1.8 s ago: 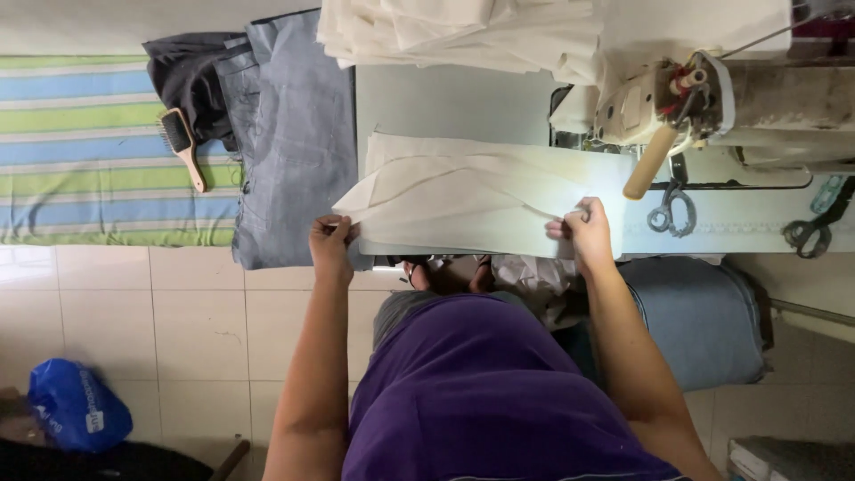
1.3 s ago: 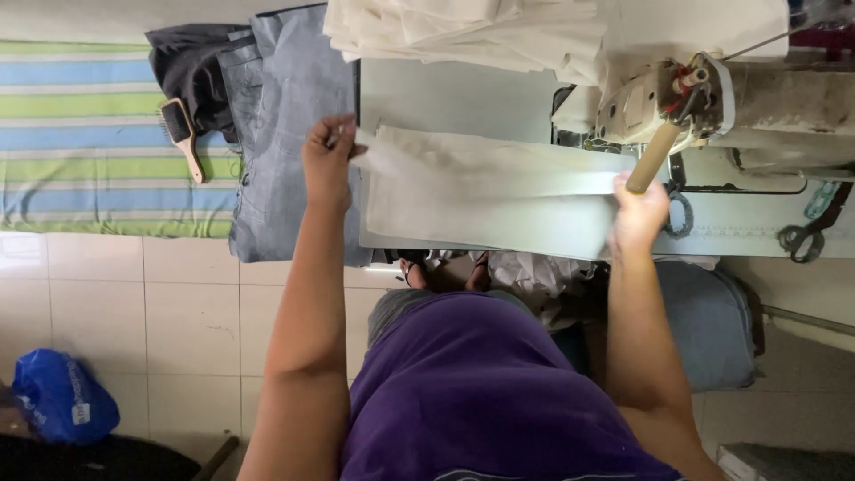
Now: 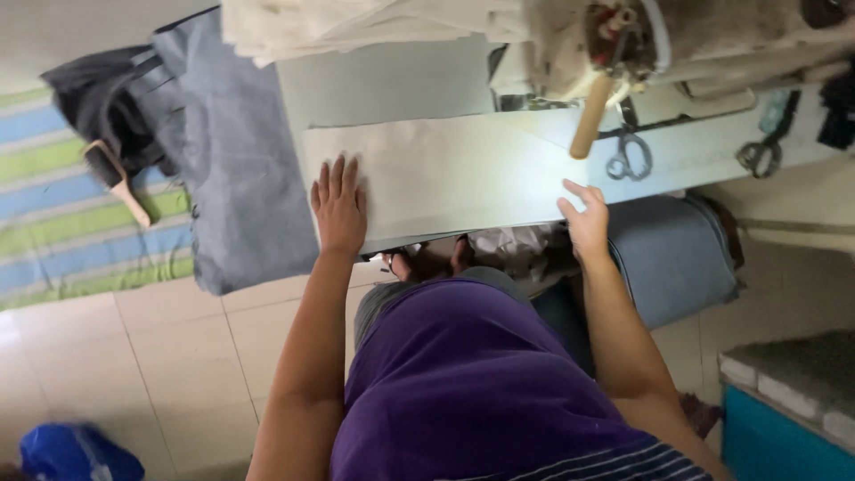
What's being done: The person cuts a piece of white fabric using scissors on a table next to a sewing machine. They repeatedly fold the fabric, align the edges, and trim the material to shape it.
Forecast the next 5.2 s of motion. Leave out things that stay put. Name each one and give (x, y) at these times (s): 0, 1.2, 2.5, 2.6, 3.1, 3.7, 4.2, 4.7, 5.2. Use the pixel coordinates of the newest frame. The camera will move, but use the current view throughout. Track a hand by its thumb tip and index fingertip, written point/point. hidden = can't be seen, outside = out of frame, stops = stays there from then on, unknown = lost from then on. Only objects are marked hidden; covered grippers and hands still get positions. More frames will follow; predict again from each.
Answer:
white fabric piece: (452, 174) (426, 186) (426, 186) (426, 186) (426, 186) (426, 186) (426, 186) (426, 186) hidden
white fabric piece: outside outside outside outside outside (439, 147) (362, 82) (436, 179) (452, 161)
left hand: (357, 192)/(350, 166) (399, 184)/(398, 149) outside outside outside (416, 126)/(453, 117) (86, 121)/(89, 86) (290, 218)/(303, 204) (307, 186)/(305, 167)
right hand: (558, 201)/(567, 179) (496, 155)/(491, 142) (539, 160)/(549, 131) (538, 160)/(547, 132) (543, 157)/(551, 127) (460, 175)/(462, 140) (489, 92)/(479, 84) (534, 207)/(525, 189) (572, 191)/(581, 169)

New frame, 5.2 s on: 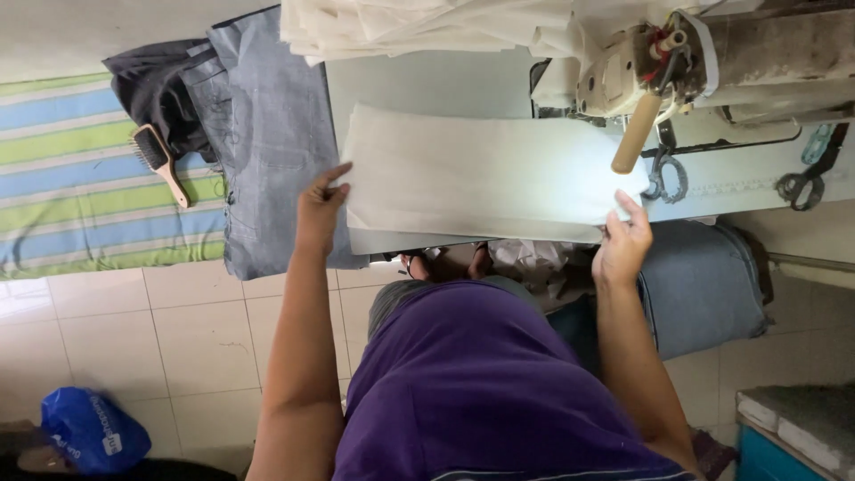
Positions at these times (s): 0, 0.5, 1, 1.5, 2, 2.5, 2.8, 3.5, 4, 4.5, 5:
white fabric piece: (488, 174) (480, 177) (482, 179) (480, 183) (472, 189) (478, 191) (478, 191) (478, 191) (478, 191) (478, 191) (436, 195)
left hand: (347, 185)/(347, 168) (358, 207)/(356, 185) (356, 216)/(361, 190) (413, 182)/(408, 150) (407, 190)/(402, 157) (441, 191)/(442, 156) (443, 190)/(443, 156) (438, 191)/(440, 157) (441, 191)/(439, 156) (431, 194)/(428, 159) (443, 202)/(437, 167)
right hand: (605, 212)/(616, 192) (583, 224)/(600, 206) (581, 225)/(598, 207) (581, 230)/(602, 210) (583, 239)/(603, 212) (554, 173)/(562, 142) (580, 159)/(584, 149) (565, 170)/(567, 144) (593, 148)/(586, 145) (555, 199)/(565, 169) (650, 195)/(656, 174)

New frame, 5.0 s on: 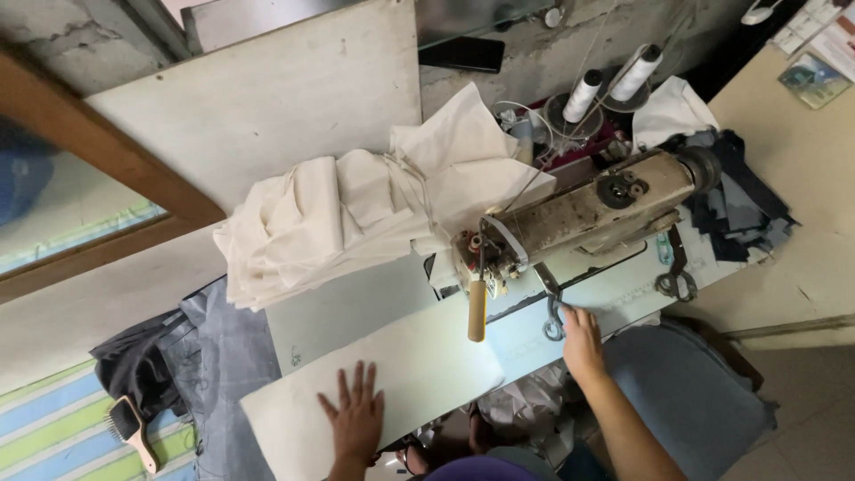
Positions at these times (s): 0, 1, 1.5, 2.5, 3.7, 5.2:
white fabric piece: (374, 387) (367, 351) (367, 352) (370, 362) (369, 375) (370, 378)
large gray-handled scissors: (554, 302) (480, 420) (475, 411) (478, 411) (468, 407) (461, 393)
left hand: (382, 392)/(371, 361) (411, 370)/(435, 353) (442, 340)/(461, 343) (447, 374)/(420, 330) (449, 390)/(418, 343) (433, 358)/(434, 331)
right hand: (566, 326)/(561, 306) (488, 474)/(504, 473) (475, 451)/(498, 456) (482, 457)/(501, 461) (468, 452)/(486, 452) (463, 431)/(480, 435)

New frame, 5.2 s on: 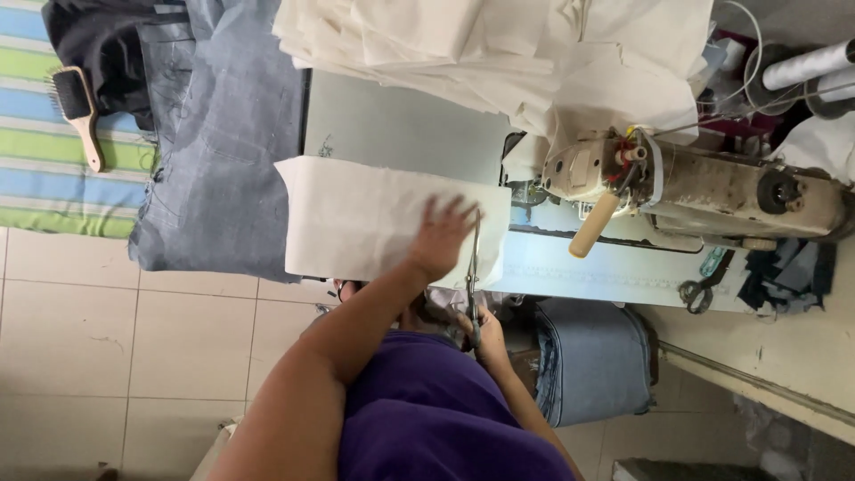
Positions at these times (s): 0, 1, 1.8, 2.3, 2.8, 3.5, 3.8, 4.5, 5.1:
white fabric piece: (394, 220) (387, 224) (382, 225) (487, 188) (412, 209) (415, 215) (425, 218) (427, 209) (429, 211)
large gray-handled scissors: (472, 282) (471, 264) (500, 321) (502, 360) (475, 333) (495, 336) (551, 348) (493, 298) (520, 313)
small white fabric strip: hidden hidden (530, 273) (502, 307) (459, 304) (484, 313) (546, 318) (486, 273) (506, 288)
left hand: (466, 238)/(484, 214) (464, 239)/(460, 206) (467, 258)/(460, 216) (473, 190)/(499, 195) (322, 197)/(344, 191) (448, 233)/(451, 201) (443, 238)/(449, 205) (414, 232)/(414, 195) (410, 226)/(411, 189)
right hand: (455, 313)/(466, 324) (452, 294)/(467, 306) (483, 328)/(489, 335) (491, 384)/(507, 392) (470, 370)/(473, 361) (479, 380)/(500, 382) (515, 370)/(519, 382) (475, 329)/(489, 333) (495, 341)/(506, 355)

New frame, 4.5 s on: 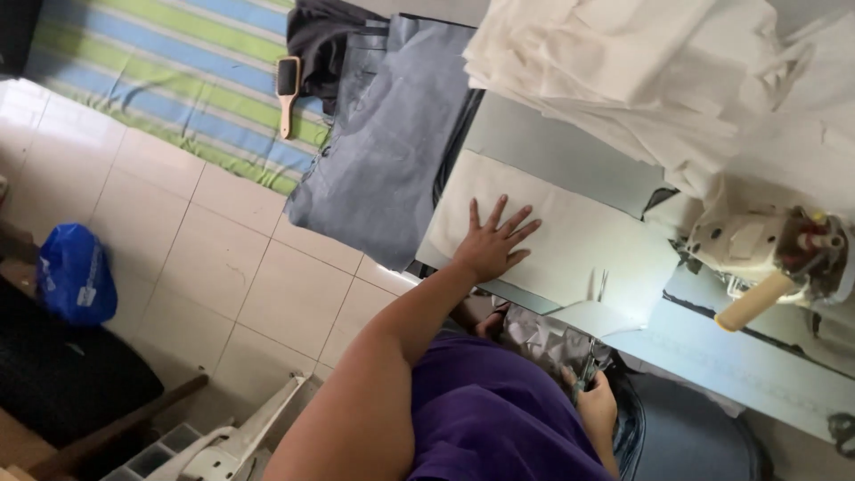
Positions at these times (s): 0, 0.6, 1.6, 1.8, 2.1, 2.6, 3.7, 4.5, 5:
large gray-handled scissors: (592, 345) (615, 371) (595, 364) (600, 370) (604, 371) (597, 363) (587, 386) (582, 347) (575, 360)
small white fabric strip: (590, 318) (606, 341) hidden hidden hidden hidden hidden hidden hidden
left hand: (531, 256)/(541, 222) (529, 249)/(540, 216) (526, 244)/(538, 215) (532, 248)/(542, 215) (482, 224)/(515, 199) (444, 222)/(430, 190) (561, 268)/(579, 240) (554, 264)/(574, 241) (551, 268)/(572, 247)
right hand: (564, 369)/(576, 379) (580, 390)/(588, 409) (569, 409)/(578, 417) (575, 410)/(580, 420) (581, 406)/(588, 424) (567, 398)/(573, 413) (567, 421)/(567, 416) (558, 374)/(561, 389) (544, 388)/(557, 401)

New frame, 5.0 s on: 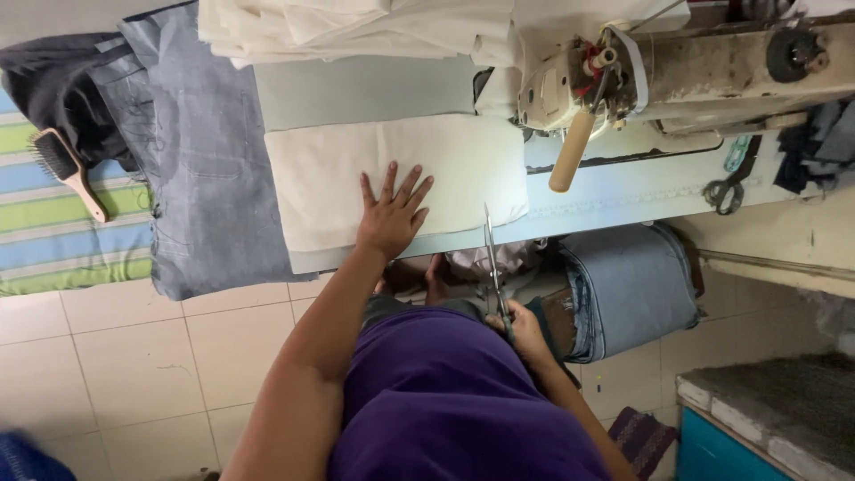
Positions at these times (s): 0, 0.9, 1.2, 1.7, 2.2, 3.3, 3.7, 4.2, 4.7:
white fabric piece: (397, 180) (397, 188) (391, 190) (391, 191) (389, 202) (387, 214) stops
large gray-handled scissors: (494, 274) (488, 263) (486, 252) (486, 252) (482, 252) (481, 249) (481, 259) (490, 261) (483, 250)
left hand: (426, 208)/(433, 178) (461, 179)/(467, 151) (465, 185)/(468, 151) (468, 188)/(467, 153) (467, 204)/(466, 168) (466, 209)/(465, 175) stops
right hand: (481, 315)/(497, 318) (471, 310)/(483, 312) (480, 290)/(485, 294) (476, 292)/(485, 301) (470, 288)/(482, 300) (465, 282)/(476, 293) (475, 295)/(482, 300) (482, 293)/(487, 302) (466, 283)/(479, 292)

